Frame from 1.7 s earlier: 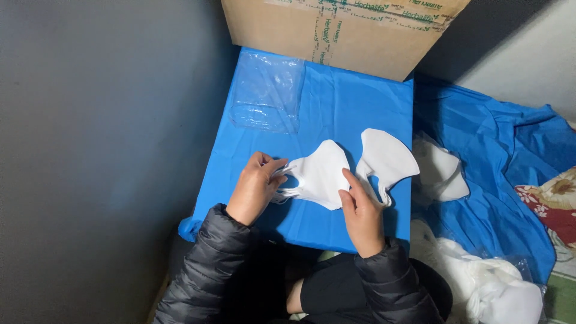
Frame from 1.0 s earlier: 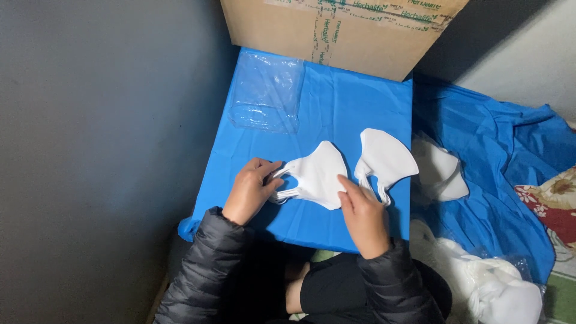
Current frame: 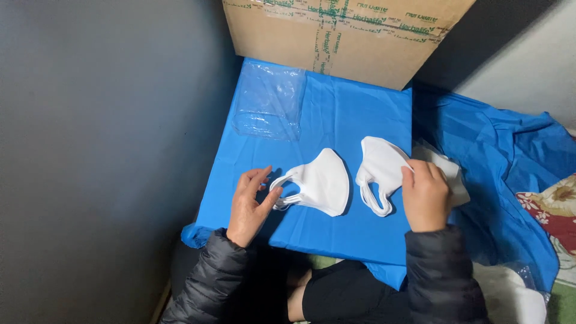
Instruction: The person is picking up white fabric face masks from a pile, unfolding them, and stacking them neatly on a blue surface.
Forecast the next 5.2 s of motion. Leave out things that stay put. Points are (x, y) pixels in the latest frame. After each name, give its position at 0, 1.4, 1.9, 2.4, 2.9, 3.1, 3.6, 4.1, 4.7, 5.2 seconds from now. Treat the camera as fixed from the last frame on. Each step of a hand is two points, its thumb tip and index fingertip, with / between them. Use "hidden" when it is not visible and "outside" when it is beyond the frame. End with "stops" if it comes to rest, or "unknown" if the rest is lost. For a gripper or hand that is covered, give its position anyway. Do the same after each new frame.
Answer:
white fabric face mask: (384, 164) (321, 181) (322, 183) (322, 183) (322, 183) (322, 183) (322, 183) hidden hidden hidden
white fabric face mask: hidden (385, 165) (385, 165) (385, 165) (384, 163) (384, 163) (372, 170) (331, 180) (321, 182) (322, 184)
left hand: (282, 191)/(271, 168) (280, 186)/(285, 169) (281, 187)/(281, 169) (279, 197)/(271, 173) (277, 198)/(271, 176) (277, 198)/(270, 176) (297, 190)/(288, 155) (283, 173)/(287, 162) (278, 188)/(284, 174) (282, 188)/(278, 171)
right hand: (403, 167)/(408, 163) (341, 193)/(339, 175) (344, 191)/(340, 175) (389, 177)/(412, 151) (390, 177)/(414, 150) (392, 178)/(411, 152) (405, 180)/(407, 173) (354, 195)/(361, 174) (341, 195)/(336, 181) (347, 193)/(345, 178)

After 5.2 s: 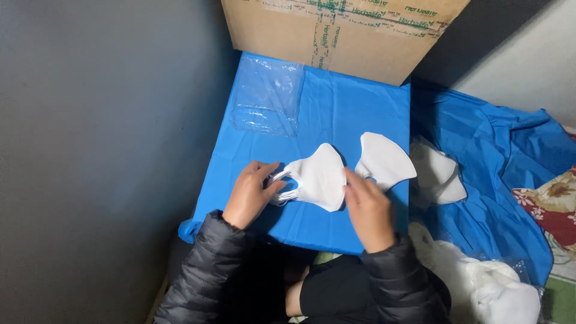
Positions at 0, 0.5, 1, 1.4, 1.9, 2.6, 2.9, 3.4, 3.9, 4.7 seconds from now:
white fabric face mask: (384, 161) (384, 161) (383, 160) (385, 162) (342, 171) (319, 177) stops
left hand: (281, 183)/(277, 166) (276, 194)/(273, 172) (273, 193)/(270, 173) (273, 188)/(268, 164) (293, 172)/(296, 155) (281, 183)/(284, 168) (276, 182)/(284, 172) (282, 185)/(269, 162) (279, 192)/(273, 171) (278, 192)/(271, 171)
right hand: (345, 189)/(344, 173) (391, 173)/(410, 147) (391, 176)/(411, 149) (410, 167)/(413, 159) (367, 190)/(374, 165) (339, 192)/(334, 174) (338, 192)/(332, 178) (391, 172)/(398, 155) (392, 175)/(411, 152) (393, 173)/(409, 147)

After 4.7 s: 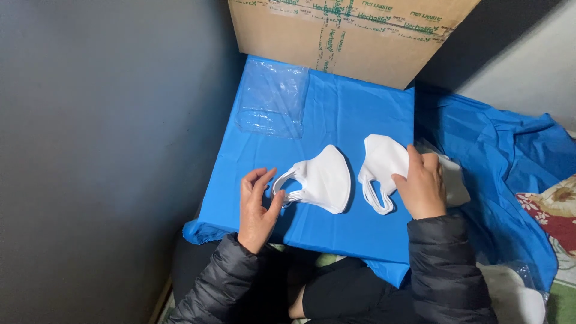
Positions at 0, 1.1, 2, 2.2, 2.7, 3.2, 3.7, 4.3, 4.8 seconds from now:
white fabric face mask: (385, 161) (348, 170) (323, 179) (324, 179) (325, 180) (325, 180) (325, 180) hidden hidden
white fabric face mask: hidden (390, 163) (390, 163) (390, 163) (390, 163) (386, 162) (392, 165) (342, 173) (325, 177)
left hand: (282, 192)/(275, 170) (299, 174)/(299, 153) (281, 183)/(287, 172) (281, 181)/(287, 171) (284, 192)/(268, 167) (279, 195)/(270, 172) (277, 191)/(266, 164) (292, 174)/(295, 157) (286, 177)/(289, 162)
right hand: (396, 174)/(413, 148) (375, 190)/(381, 164) (345, 193)/(335, 178) (344, 194)/(336, 178) (396, 176)/(415, 150) (395, 178)/(414, 150) (429, 175)/(426, 168) (366, 191)/(375, 166) (349, 189)/(349, 170)

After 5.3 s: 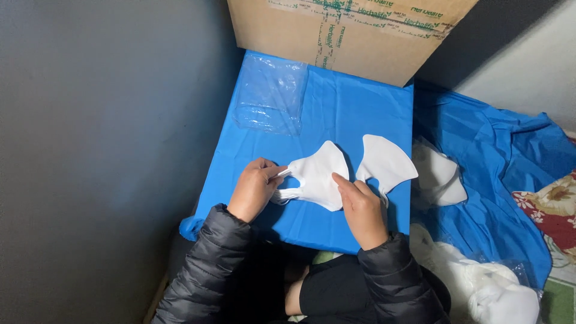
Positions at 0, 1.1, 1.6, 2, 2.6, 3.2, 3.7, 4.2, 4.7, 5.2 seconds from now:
white fabric face mask: (386, 163) (385, 162) (387, 162) (370, 167) (327, 174) (322, 176) stops
left hand: (281, 180)/(285, 169) (274, 192)/(266, 169) (274, 190)/(263, 165) (320, 198)/(305, 145) (287, 169)/(291, 159) (282, 181)/(286, 169) (286, 185)/(269, 157) (275, 194)/(263, 168) (276, 194)/(264, 169) (316, 195)/(291, 142)
right hand: (342, 190)/(336, 175) (396, 174)/(414, 150) (411, 168)/(412, 162) (393, 191)/(409, 164) (350, 187)/(353, 169) (341, 190)/(336, 175) (388, 177)/(395, 160) (392, 176)/(411, 149) (400, 173)/(411, 152) (411, 188)/(414, 181)

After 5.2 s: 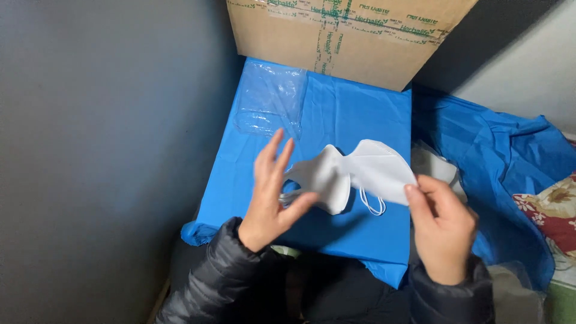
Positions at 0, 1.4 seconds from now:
white fabric face mask: (378, 171) (321, 176)
left hand: (316, 196)/(292, 143) (280, 182)/(289, 168)
right hand: (411, 189)/(414, 182) (341, 192)/(336, 176)

